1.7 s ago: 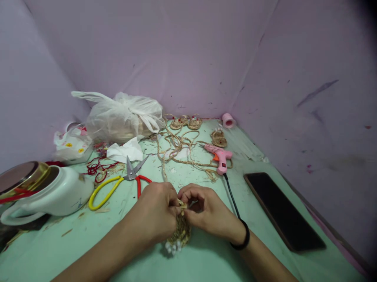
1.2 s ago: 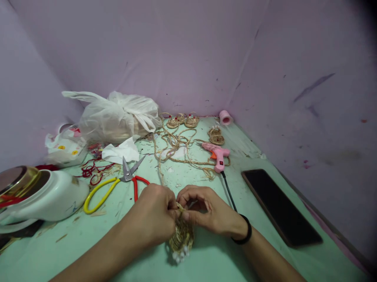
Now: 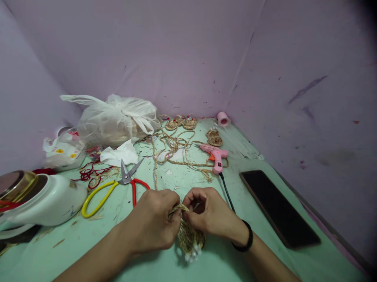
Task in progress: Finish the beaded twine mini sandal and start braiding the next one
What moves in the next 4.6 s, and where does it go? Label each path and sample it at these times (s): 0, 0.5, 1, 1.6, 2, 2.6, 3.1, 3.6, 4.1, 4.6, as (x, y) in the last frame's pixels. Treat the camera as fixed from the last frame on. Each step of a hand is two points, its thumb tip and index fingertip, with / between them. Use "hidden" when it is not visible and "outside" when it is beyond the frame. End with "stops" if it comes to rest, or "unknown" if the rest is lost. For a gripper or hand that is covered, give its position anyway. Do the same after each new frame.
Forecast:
beaded twine mini sandal: (190, 237) (188, 239) (187, 238) (182, 239) (181, 235) (179, 245) (176, 240) (172, 235) (175, 229) (174, 217)
left hand: (176, 211)/(177, 216) (177, 212)/(183, 213) (178, 210)/(180, 211) (173, 211)/(174, 214) (171, 210)/(176, 212) (173, 219)/(177, 224) (172, 221)/(178, 216) (170, 219)/(178, 211) (176, 216)/(178, 202) (175, 201)/(174, 190)
right hand: (186, 216)/(185, 212) (185, 216)/(186, 213) (185, 216)/(188, 213) (179, 218)/(185, 216) (183, 211)/(183, 211) (190, 224)/(183, 229) (188, 217)/(185, 219) (191, 213)/(184, 215) (180, 208)/(181, 207) (183, 201)/(181, 199)

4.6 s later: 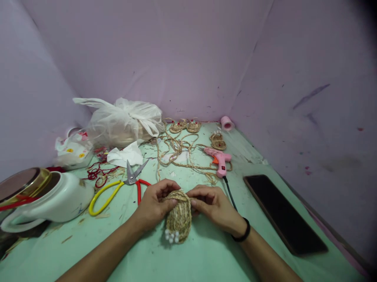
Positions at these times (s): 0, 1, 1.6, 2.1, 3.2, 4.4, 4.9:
beaded twine mini sandal: (178, 217) (181, 215) (183, 220) (184, 223) (182, 219) (176, 222) (177, 227)
left hand: (180, 202)/(179, 191) (180, 197)/(177, 193) (180, 199)/(184, 200) (181, 200)/(184, 204) (180, 197)/(176, 202) (183, 209)/(184, 192) (182, 215)/(189, 201)
right hand: (188, 202)/(185, 201) (192, 200)/(184, 193) (192, 199)/(184, 201) (186, 202)/(183, 202) (181, 201)/(185, 191) (188, 205)/(183, 210) (187, 207)/(193, 215)

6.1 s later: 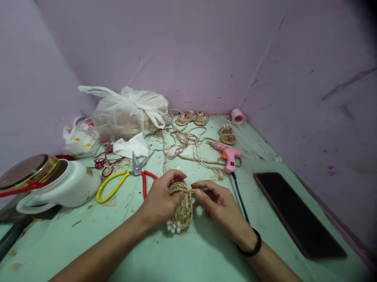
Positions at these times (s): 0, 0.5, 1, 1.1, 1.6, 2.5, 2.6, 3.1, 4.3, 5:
beaded twine mini sandal: (181, 209) (183, 210) (197, 197) (198, 197) (197, 203) (186, 201) (184, 202) (182, 206) (180, 206) (182, 209)
long twine strand: (166, 165) (165, 165) (162, 167) (161, 167) (156, 165) (159, 164) (159, 163) (160, 163) (164, 165) (164, 166)
left hand: (183, 193)/(185, 179) (185, 194)/(186, 176) (185, 184)/(190, 179) (186, 190)/(190, 191) (179, 187)/(182, 191) (181, 186)/(180, 180) (181, 185)/(181, 178) (179, 186)/(180, 190) (184, 188)/(185, 193) (188, 201)/(187, 188)
right hand: (194, 190)/(190, 186) (191, 196)/(186, 187) (202, 179)/(200, 182) (203, 179)/(201, 182) (200, 182)/(198, 185) (193, 187)/(188, 184) (191, 190)/(184, 183) (186, 192)/(182, 187) (185, 193)/(185, 190) (188, 192)/(191, 195)

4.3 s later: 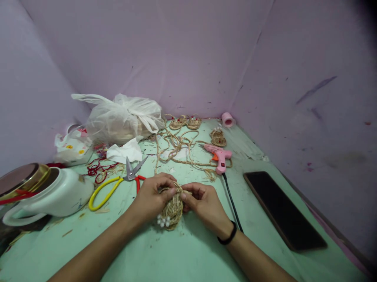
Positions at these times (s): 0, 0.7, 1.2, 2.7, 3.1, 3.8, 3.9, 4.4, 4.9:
beaded twine mini sandal: (172, 208) (173, 211) (171, 221) (172, 219) (177, 217) (179, 220) (179, 220) (180, 220) (182, 203)
left hand: (176, 190)/(177, 196) (179, 203)/(179, 190) (178, 214)/(175, 203) (178, 209)/(175, 199) (177, 199)/(177, 195) (176, 200)/(169, 206) (175, 201)/(168, 206) (172, 201)/(167, 204) (168, 190)/(169, 179)
right hand: (176, 196)/(177, 193) (179, 194)/(182, 197) (181, 199)/(180, 205) (183, 201)/(178, 202) (182, 211)/(176, 189) (186, 208)/(179, 199) (185, 208)/(179, 199) (185, 207)/(179, 198) (190, 190)/(192, 185)

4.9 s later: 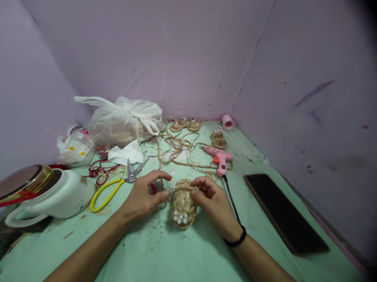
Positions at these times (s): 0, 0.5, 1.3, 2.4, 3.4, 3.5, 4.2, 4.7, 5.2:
long twine strand: (160, 168) (160, 167) (156, 166) (155, 167) (153, 166) (153, 165) (151, 164) (153, 165) (155, 166)
left hand: (170, 192)/(170, 181) (165, 184)/(167, 182) (165, 186)/(168, 189) (171, 188)/(154, 197) (168, 188)/(171, 193) (167, 187)/(170, 192) (173, 186)/(174, 191) (174, 184)/(171, 190) (174, 183)/(171, 188)
right hand: (191, 192)/(194, 186) (189, 189)/(193, 187) (193, 186)/(187, 178) (179, 189)/(186, 199) (184, 180)/(189, 186) (191, 174)/(188, 179) (192, 191)/(189, 189) (192, 188)/(191, 180) (189, 188)/(189, 181)

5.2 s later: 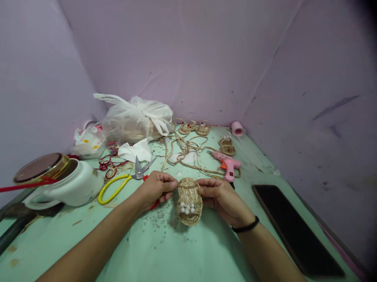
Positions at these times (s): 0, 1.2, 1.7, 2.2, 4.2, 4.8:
beaded twine mini sandal: (189, 201) (186, 209) (187, 214) (187, 214) (189, 219) (191, 224)
scissors with yellow and red handles: (136, 177) (136, 177) (136, 177) (136, 178) (160, 221) (163, 216)
long twine strand: (164, 165) (163, 166) (162, 169) (159, 174) (162, 174) (163, 173)
left hand: (182, 184)/(178, 189) (183, 190)/(182, 196) (182, 192)/(188, 196) (149, 181)/(150, 182) (157, 250)/(169, 216) (164, 228)/(170, 217)
right hand: (197, 191)/(197, 184) (189, 198)/(190, 187) (187, 192)/(190, 198) (189, 191)/(193, 197) (191, 192)/(197, 198) (191, 196)/(196, 200)

